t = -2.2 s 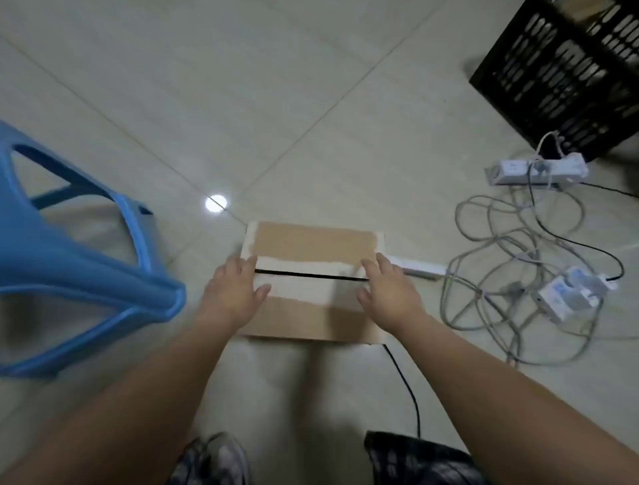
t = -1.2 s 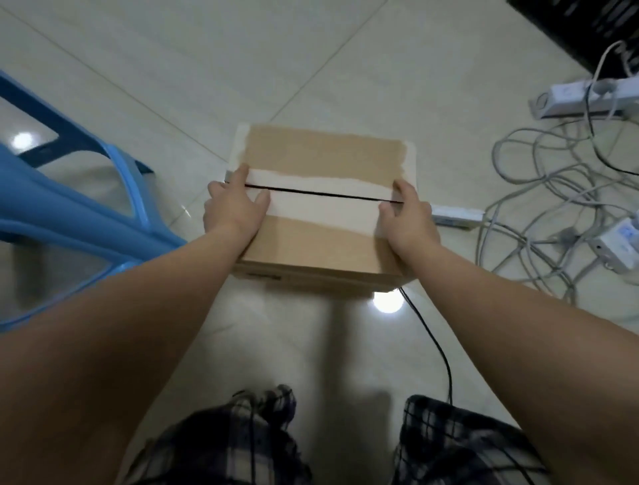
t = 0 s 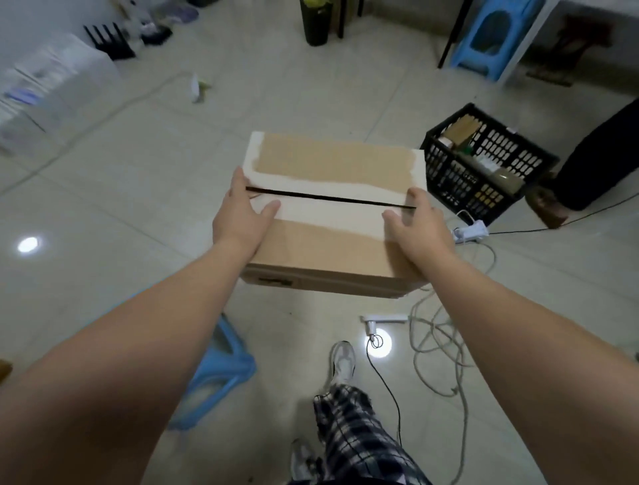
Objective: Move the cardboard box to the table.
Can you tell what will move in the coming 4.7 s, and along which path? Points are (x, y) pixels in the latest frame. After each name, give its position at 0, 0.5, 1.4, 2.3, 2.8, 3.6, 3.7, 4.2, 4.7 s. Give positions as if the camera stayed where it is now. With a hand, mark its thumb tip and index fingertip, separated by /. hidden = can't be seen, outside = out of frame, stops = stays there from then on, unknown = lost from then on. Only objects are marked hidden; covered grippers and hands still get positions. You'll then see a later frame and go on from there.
brown cardboard box with pale torn strips: (332, 212) (356, 92) outside outside outside outside outside outside outside
left hand: (274, 197)/(238, 165) (307, 79)/(287, 57) outside outside outside outside outside outside outside
right hand: (390, 207)/(412, 188) (406, 90)/(424, 77) outside outside outside outside outside outside outside

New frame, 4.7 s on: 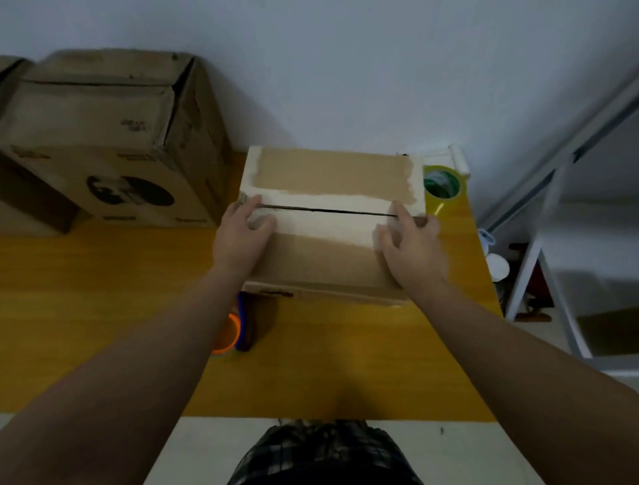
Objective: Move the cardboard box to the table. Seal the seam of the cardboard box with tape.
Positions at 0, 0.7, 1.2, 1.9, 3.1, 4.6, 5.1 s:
brown cardboard box with pale torn strips: (332, 222) (319, 220) (319, 220) (319, 220) (298, 262) stops
blue and orange tape dispenser: (233, 326) (233, 326) (226, 315) (239, 280) (343, 243) (261, 224) (260, 231)
left hand: (270, 213)/(257, 192) (209, 247)/(193, 219) (175, 316)/(177, 290) (152, 253)/(170, 246) (240, 259)/(225, 225) (182, 218)/(168, 235) (206, 234)/(203, 252)
right hand: (384, 222)/(396, 200) (273, 241)/(272, 243) (220, 333)/(244, 310) (248, 298)/(243, 260) (343, 251)/(351, 244) (260, 231)/(243, 184) (260, 235)/(247, 192)

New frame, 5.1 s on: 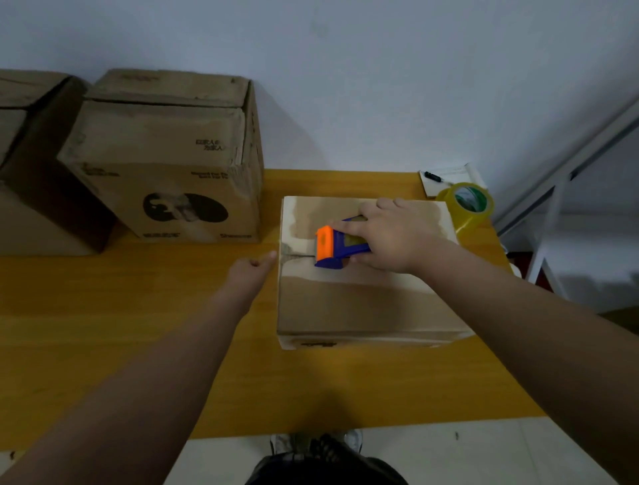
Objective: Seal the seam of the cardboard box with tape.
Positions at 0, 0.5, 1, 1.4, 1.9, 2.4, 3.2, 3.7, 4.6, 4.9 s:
brown cardboard box with pale torn strips: (367, 274) (367, 274) (370, 274) (375, 272) (377, 275) (377, 274) (348, 279) (350, 281) (336, 275) (308, 283)
blue and orange tape dispenser: (341, 245) (341, 245) (341, 245) (420, 238) (424, 249) (423, 250) (388, 261) (448, 252) (450, 253) (423, 259)
left hand: (274, 250)/(262, 267) (282, 235)/(281, 235) (321, 281)/(309, 218) (312, 274)/(303, 222) (314, 273)/(306, 222) (348, 278)/(326, 221) (353, 292)/(335, 230) (351, 293)/(333, 231) (447, 275)/(403, 222) (414, 280)/(374, 228)
right hand: (344, 249)/(327, 209) (343, 250)/(327, 210) (341, 253)/(326, 211) (410, 251)/(397, 202) (421, 257)/(407, 212) (419, 263)/(406, 217) (386, 265)/(369, 225) (446, 264)/(423, 219) (448, 262)/(432, 217) (422, 270)/(406, 225)

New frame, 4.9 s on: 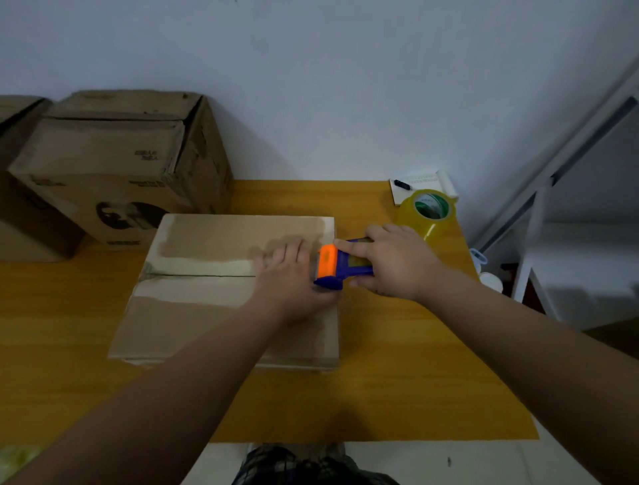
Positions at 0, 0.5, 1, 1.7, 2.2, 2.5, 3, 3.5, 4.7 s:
brown cardboard box with pale torn strips: (234, 288) (221, 292) (222, 294) (220, 294) (221, 294) (206, 290) (213, 293) (209, 293) (203, 296)
blue and orange tape dispenser: (342, 264) (379, 263) (386, 278) (376, 285) (358, 288) (400, 306) (375, 312) stops
left hand: (342, 286)/(307, 234) (330, 292)/(303, 237) (333, 289)/(310, 237) (333, 280)/(328, 244) (331, 284)/(328, 245) (315, 280)/(312, 245) (321, 287)/(308, 249) (321, 288)/(305, 249) (294, 304)/(285, 258)
right hand: (344, 276)/(330, 229) (386, 284)/(368, 234) (390, 294)/(370, 247) (379, 296)/(360, 253) (364, 291)/(366, 274) (401, 313)/(405, 301) (368, 293)/(393, 287) (328, 270)/(325, 291) (306, 269)/(307, 269)

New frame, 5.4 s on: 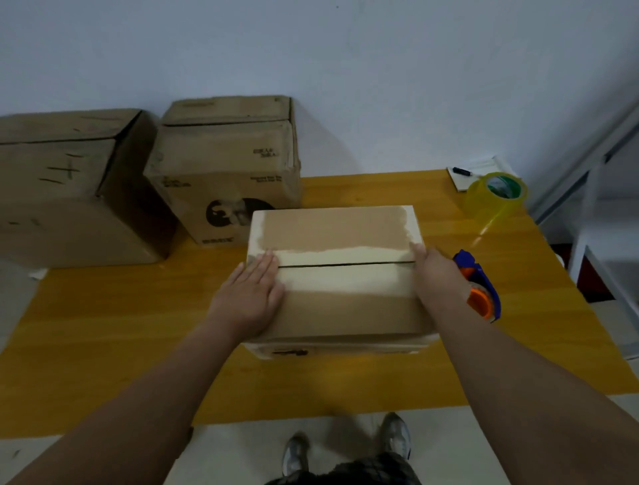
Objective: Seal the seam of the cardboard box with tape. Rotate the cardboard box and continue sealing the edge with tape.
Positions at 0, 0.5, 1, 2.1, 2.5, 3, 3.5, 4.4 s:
brown cardboard box with pale torn strips: (339, 280) (337, 277) (343, 295) (389, 295) (394, 273) (384, 231) stops
blue and orange tape dispenser: (477, 288) (477, 288) (477, 288) (477, 288) (477, 288) (467, 291) (508, 212) (455, 226)
left hand: (283, 279)/(276, 252) (288, 277)/(279, 247) (301, 267)/(269, 235) (385, 289)/(344, 261) (432, 351)/(407, 276) (409, 295)/(395, 233) (411, 197)/(397, 209) (428, 179)/(430, 197)
right hand: (426, 249)/(426, 249) (327, 279)/(339, 249) (407, 294)/(436, 283) (433, 303)/(475, 287) (470, 259)/(473, 288) (469, 293)/(477, 282) (519, 222)/(533, 170) (460, 234)/(471, 164)

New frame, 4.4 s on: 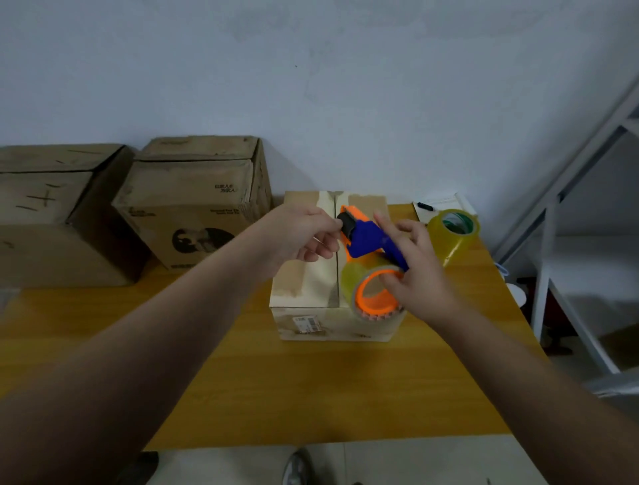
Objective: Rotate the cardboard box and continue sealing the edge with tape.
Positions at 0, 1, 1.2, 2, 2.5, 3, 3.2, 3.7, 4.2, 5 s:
blue and orange tape dispenser: (371, 262) (330, 295) (321, 295) (319, 296) (318, 296) (318, 297) (318, 297) (318, 295) (317, 295) (409, 291)
left hand: (339, 221)/(341, 237) (247, 292)/(235, 312) (242, 294)/(232, 312) (269, 308)/(268, 324) (261, 295)/(241, 299) (261, 309)/(277, 321) (262, 304)/(261, 285) (281, 316)/(295, 272) (277, 312)/(291, 300) (293, 304)/(295, 264)
right hand: (383, 269)/(381, 208) (340, 303)/(314, 269) (332, 300)/(305, 271) (330, 304)/(308, 273) (329, 302)/(307, 272) (325, 303)/(308, 273) (325, 303)/(307, 275) (324, 300)/(305, 274) (323, 300)/(305, 272) (413, 308)/(390, 269)

